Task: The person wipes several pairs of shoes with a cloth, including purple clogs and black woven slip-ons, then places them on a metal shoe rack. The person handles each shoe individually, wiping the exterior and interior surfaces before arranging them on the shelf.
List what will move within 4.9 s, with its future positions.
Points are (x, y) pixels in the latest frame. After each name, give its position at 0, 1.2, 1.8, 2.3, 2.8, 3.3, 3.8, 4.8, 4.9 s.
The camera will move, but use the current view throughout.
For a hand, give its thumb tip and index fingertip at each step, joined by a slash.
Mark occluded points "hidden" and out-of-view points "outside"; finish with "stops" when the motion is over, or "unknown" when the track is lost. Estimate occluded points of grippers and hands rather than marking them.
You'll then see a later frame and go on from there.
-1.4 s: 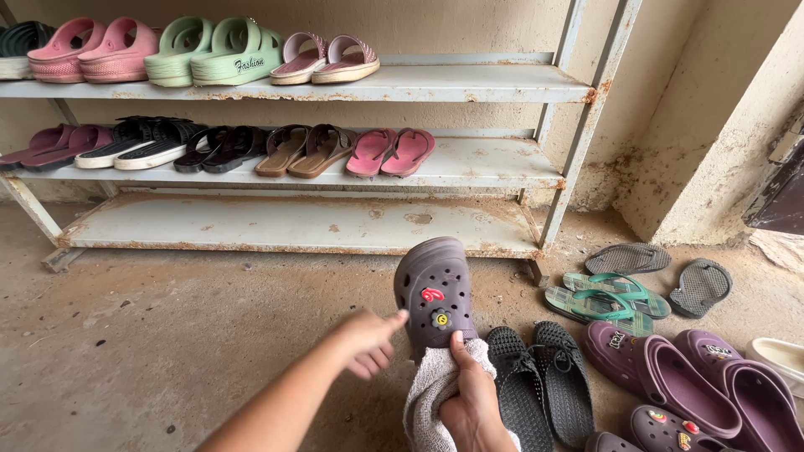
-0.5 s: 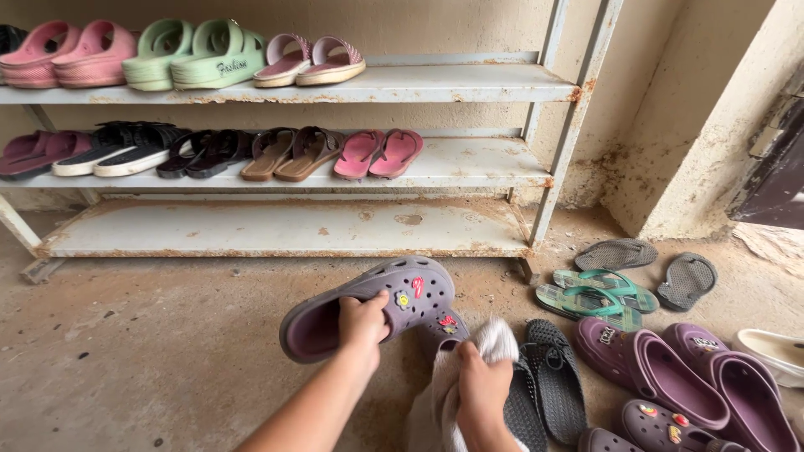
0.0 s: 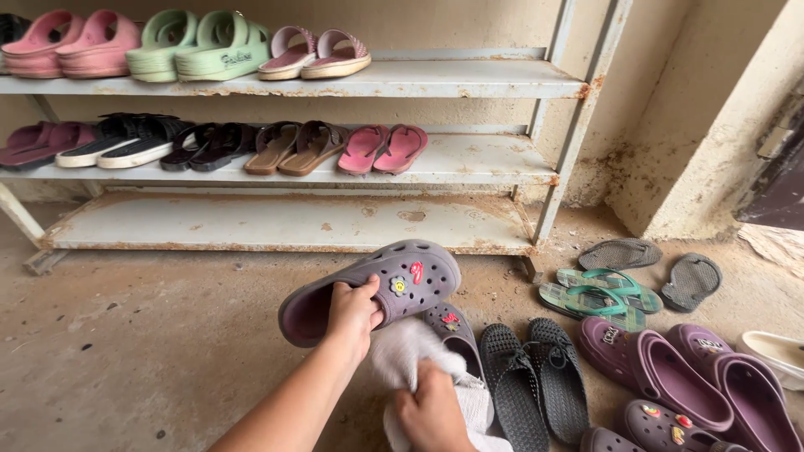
purple clog with red and flower charms: (371, 291) (402, 291) (381, 295) (365, 288) (393, 275) (383, 255) (340, 306) (355, 334) (356, 334)
whitish cleaning cloth: (425, 374) (444, 369) (444, 366) (444, 391) (437, 407) (435, 423) (440, 425) (454, 442) (456, 442)
left hand: (377, 277)/(372, 274) (392, 325)/(408, 300) (394, 284)/(391, 286) (369, 256)/(376, 263) (370, 255)/(374, 261) (356, 244)/(362, 245) (328, 280)/(332, 286) (325, 294)/(335, 310) (329, 287)/(333, 303)
right hand: (404, 390)/(396, 360) (433, 370)/(435, 324) (428, 340)/(441, 308) (431, 367)/(439, 325) (397, 407)/(386, 371) (375, 443)/(369, 415) outside/(415, 446) outside outside

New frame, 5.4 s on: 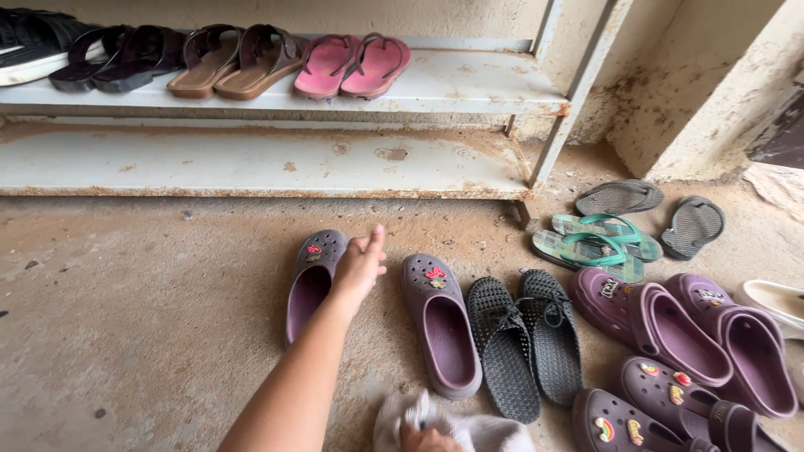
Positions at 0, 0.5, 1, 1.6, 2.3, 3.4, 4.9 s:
purple clog with red and flower charms: (441, 324) (441, 324) (448, 321) (449, 275) (408, 303) (426, 283) (429, 250)
whitish cleaning cloth: (450, 424) (450, 423) (449, 416) (447, 408) (463, 395) (478, 364) (490, 374)
left hand: (381, 227)/(385, 250) (438, 304)/(432, 304) (445, 281)/(444, 307) (447, 275)/(441, 276) (405, 283)/(401, 288) (451, 265)/(444, 265) (471, 283)/(459, 280)
right hand: outside/(406, 428) (466, 420)/(470, 395) (457, 411)/(447, 374) (460, 407)/(470, 392) (532, 347)/(505, 346) (488, 343)/(508, 296) (492, 342)/(504, 303)

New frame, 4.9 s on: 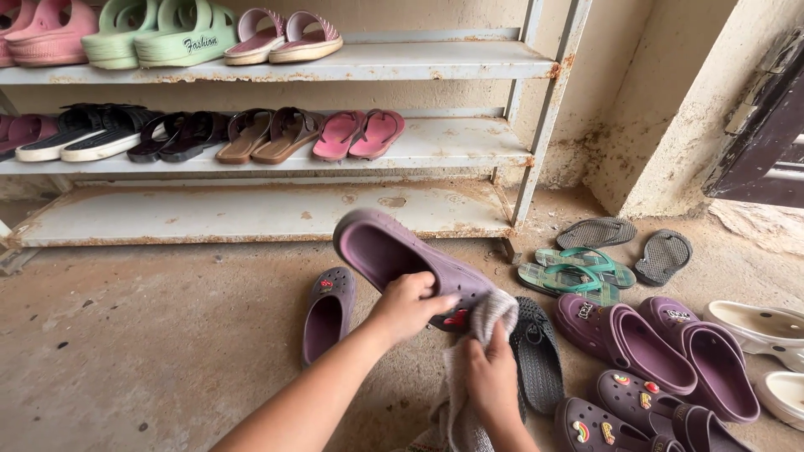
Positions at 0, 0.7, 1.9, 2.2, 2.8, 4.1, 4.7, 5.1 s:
purple clog with red and flower charms: (415, 270) (438, 261) (416, 263) (410, 272) (418, 304) (400, 296) (410, 271) (400, 262)
whitish cleaning cloth: (471, 370) (463, 383) (455, 384) (449, 390) (471, 376) (415, 385) (438, 382) (434, 366)
left hand: (448, 294)/(441, 294) (443, 315)/(431, 321) (420, 285)/(426, 285) (410, 286)/(418, 287) (437, 285)/(428, 290) (396, 274)/(400, 278) (386, 252)/(398, 258) (367, 231)/(380, 239)
right hand: (470, 343)/(480, 314) (469, 346)/(483, 327) (465, 350)/(485, 321) (455, 349)/(474, 320) (483, 327)/(505, 300) (416, 368)/(416, 336) (403, 384)/(406, 344) (433, 359)/(439, 324)

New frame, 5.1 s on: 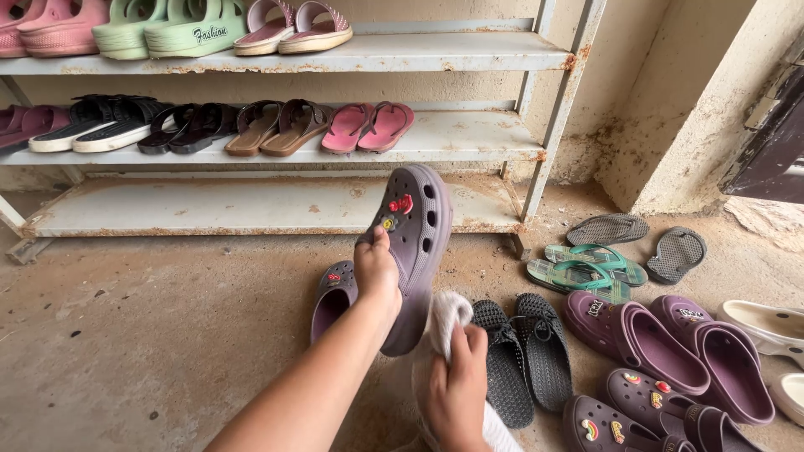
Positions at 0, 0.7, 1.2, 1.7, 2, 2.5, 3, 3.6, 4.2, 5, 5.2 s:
purple clog with red and flower charms: (408, 257) (421, 270) (417, 307) (356, 325) (386, 339) (419, 338) (422, 331) (418, 309) (384, 306) (406, 334) (402, 324)
whitish cleaning cloth: (442, 364) (422, 405) (427, 407) (462, 367) (431, 376) (471, 362) (469, 365) (465, 366) (444, 395) stops
left hand: (375, 226)/(388, 234) (402, 231)/(417, 241) (407, 278)/(377, 243) (339, 301)/(326, 300) (356, 314)/(350, 316) (389, 305)/(386, 307) (395, 307)/(395, 309) (376, 295)/(377, 299) (372, 266)/(386, 241) (407, 257)/(376, 242) (375, 229)/(321, 233)
right hand: (442, 357)/(448, 322) (425, 343)/(443, 351) (451, 340)/(442, 366) (466, 349)/(491, 331) (385, 397)/(372, 356) (438, 369)/(443, 322) (449, 365)/(469, 311) (479, 331)/(493, 315) (458, 361)/(456, 337) (453, 364)/(465, 381) (453, 368)/(459, 372)

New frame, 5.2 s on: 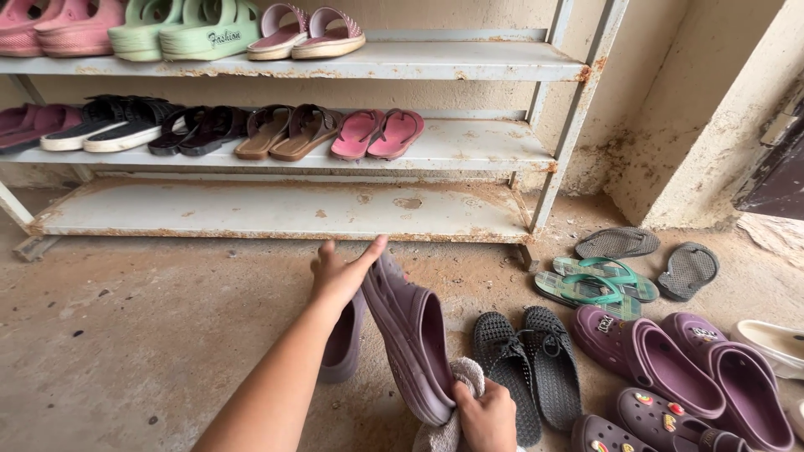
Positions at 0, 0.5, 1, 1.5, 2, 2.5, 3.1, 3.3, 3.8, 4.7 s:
purple clog with red and flower charms: (408, 336) (409, 316) (426, 300) (443, 308) (433, 303) (424, 309) (405, 294) (420, 300) (423, 288) (434, 281)
whitish cleaning cloth: (452, 414) (458, 398) (444, 394) (439, 394) (433, 404) (420, 420) (440, 436) (437, 435) (440, 436) (446, 444)
left hand: (383, 240)/(328, 241) (391, 249)/(357, 242) (419, 259)/(391, 234) (433, 266)/(413, 237) (417, 255)/(393, 230) (423, 267)/(397, 232) (415, 260)/(395, 221) (424, 258)/(400, 218) (438, 257)/(421, 213) (439, 258)/(421, 214)
right hand: (459, 383)/(465, 387) (469, 368)/(481, 359) (467, 346)/(449, 341) (496, 340)/(452, 323) (426, 356)/(426, 326) (409, 381)/(423, 342) (444, 392)/(451, 386) (424, 388)/(429, 355) (451, 404)/(455, 351) outside

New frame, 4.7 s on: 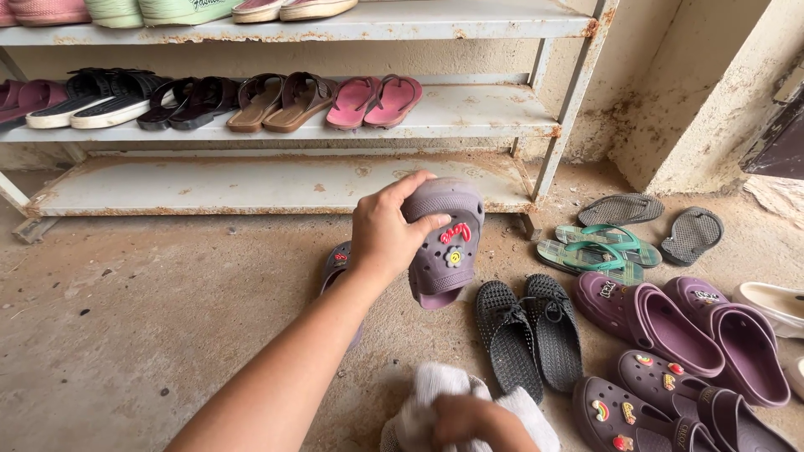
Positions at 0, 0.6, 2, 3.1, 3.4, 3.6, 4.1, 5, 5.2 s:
purple clog with red and flower charms: (337, 276) (337, 276) (337, 276) (349, 290) (345, 289) (343, 285) (334, 272) (318, 232) (301, 190)
purple clog with red and flower charms: (443, 244) (430, 279) (467, 309) (437, 298) (406, 291) (390, 294) (386, 281) (379, 248) (383, 212)
left hand: (448, 220)/(428, 174) (427, 271)/(422, 228) (458, 306)/(459, 262) (351, 274)/(341, 269) (352, 291)/(346, 280) (354, 298)/(345, 278) (357, 324)/(317, 283) (352, 286)/(323, 264) (349, 252)/(319, 226)
right hand: (435, 448)/(439, 418) (422, 364)/(434, 366) (467, 337)/(448, 336) (455, 304)/(444, 306) (412, 288)/(415, 273) (387, 297)/(404, 277) (375, 317)/(393, 289) (355, 294)/(385, 280) (361, 271)/(391, 244)

